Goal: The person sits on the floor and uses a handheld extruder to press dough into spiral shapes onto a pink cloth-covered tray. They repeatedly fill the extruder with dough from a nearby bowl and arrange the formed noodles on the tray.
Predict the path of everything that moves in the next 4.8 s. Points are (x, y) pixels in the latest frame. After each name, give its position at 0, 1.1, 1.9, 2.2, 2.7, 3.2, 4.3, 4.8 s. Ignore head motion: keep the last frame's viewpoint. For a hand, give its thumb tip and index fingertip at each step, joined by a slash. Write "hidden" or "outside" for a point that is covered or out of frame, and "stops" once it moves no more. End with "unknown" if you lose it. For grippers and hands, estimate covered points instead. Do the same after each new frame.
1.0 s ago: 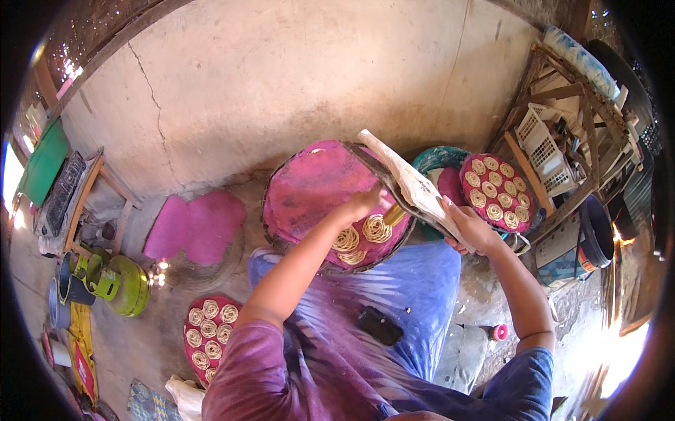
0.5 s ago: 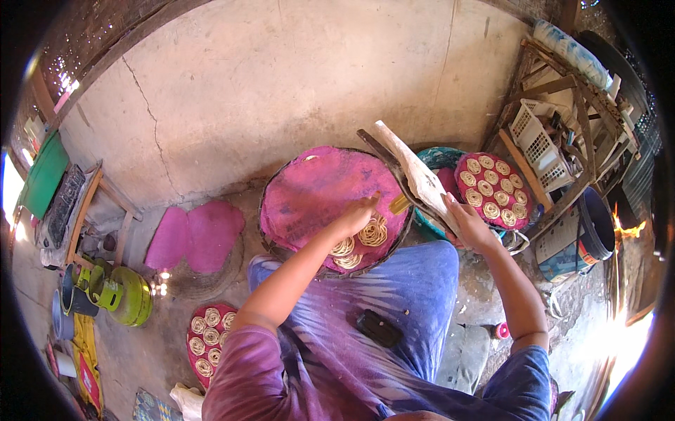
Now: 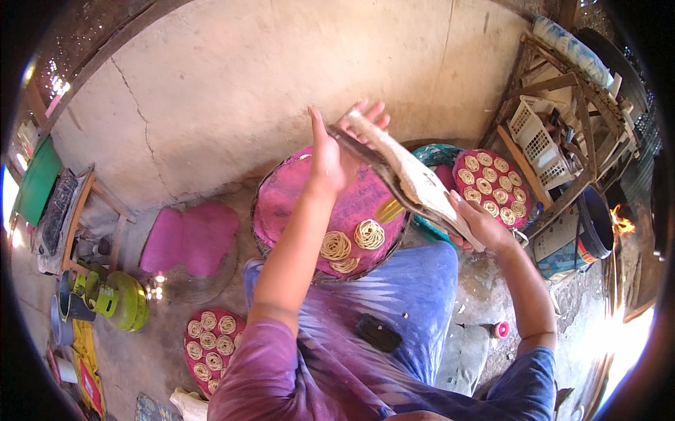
wooden lever dough extruder with brass barrel: (416, 187) (410, 177) (420, 169) (440, 186) (483, 288) (459, 317) (463, 324) (463, 324)
clear plastic bottle with blue cap: hidden hidden (534, 214) (534, 214) (534, 214) (534, 214) (529, 218) (553, 258)
left hand: (314, 119)/(364, 115) (325, 130)/(343, 135) (390, 169)/(397, 184) (383, 186)/(385, 188) (362, 206)/(363, 196) (220, 214)/(212, 201) (218, 279)/(208, 272) (254, 319)/(245, 313)
right hand: (454, 191)/(446, 227) (432, 172)/(444, 208) (446, 176)/(446, 205) (463, 202)/(452, 221) (482, 313)/(485, 319) (461, 339)/(471, 324) (534, 222)/(533, 216) (572, 261)/(576, 255)

